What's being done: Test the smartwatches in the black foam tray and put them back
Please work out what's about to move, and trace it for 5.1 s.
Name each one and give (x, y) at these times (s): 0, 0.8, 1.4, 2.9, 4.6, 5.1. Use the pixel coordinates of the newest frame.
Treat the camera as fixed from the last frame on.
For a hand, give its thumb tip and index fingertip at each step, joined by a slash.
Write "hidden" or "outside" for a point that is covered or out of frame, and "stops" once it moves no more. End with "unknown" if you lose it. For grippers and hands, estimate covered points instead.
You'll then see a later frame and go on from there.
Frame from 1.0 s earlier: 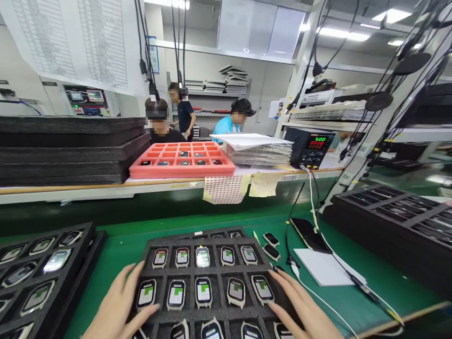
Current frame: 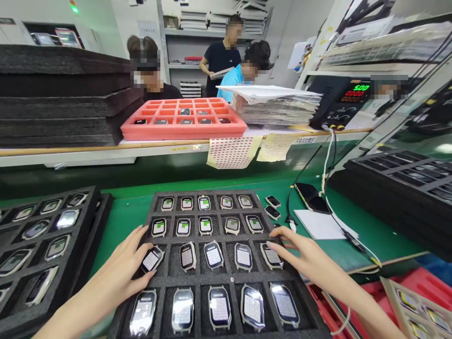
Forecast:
silver smartwatch: (151, 259) (160, 232) (189, 217) (194, 219) hidden hidden
silver smartwatch: (271, 254) (275, 258) (273, 240) (226, 222) hidden (331, 256)
left hand: (150, 265)/(154, 249) (166, 236)/(165, 218) (211, 220)/(206, 208) (204, 211)/(208, 202) unknown
right hand: (269, 244)/(267, 237) (281, 266)/(271, 249) (277, 244)/(265, 224) (232, 213)/(223, 203) unknown

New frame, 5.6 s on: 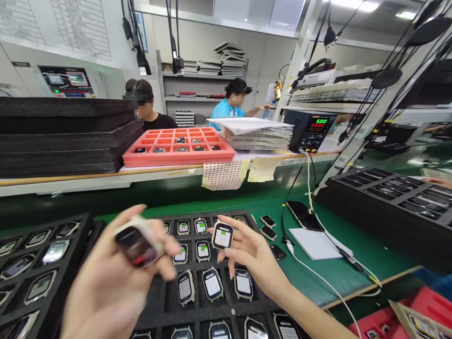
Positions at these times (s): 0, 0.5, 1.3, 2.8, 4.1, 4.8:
silver smartwatch: (138, 243) (193, 240) (190, 238) (171, 269) hidden hidden
silver smartwatch: (222, 235) (226, 239) (226, 240) (260, 264) hidden hidden
silver smartwatch: (185, 287) (185, 287) (185, 287) (185, 287) (186, 278) (187, 237)
silver smartwatch: (243, 282) (243, 282) (243, 282) (243, 282) (236, 276) (216, 235)
left hand: (163, 257)/(160, 213) (206, 252)/(203, 218) (206, 246)/(198, 213) (180, 283)/(176, 240) (187, 291)/(192, 267) (197, 252)/(196, 223)
right hand: (225, 248)/(221, 216) (225, 239)/(221, 223) (227, 249)/(221, 221) (260, 276)/(251, 249) (241, 290)/(229, 262) (213, 249)/(214, 222)

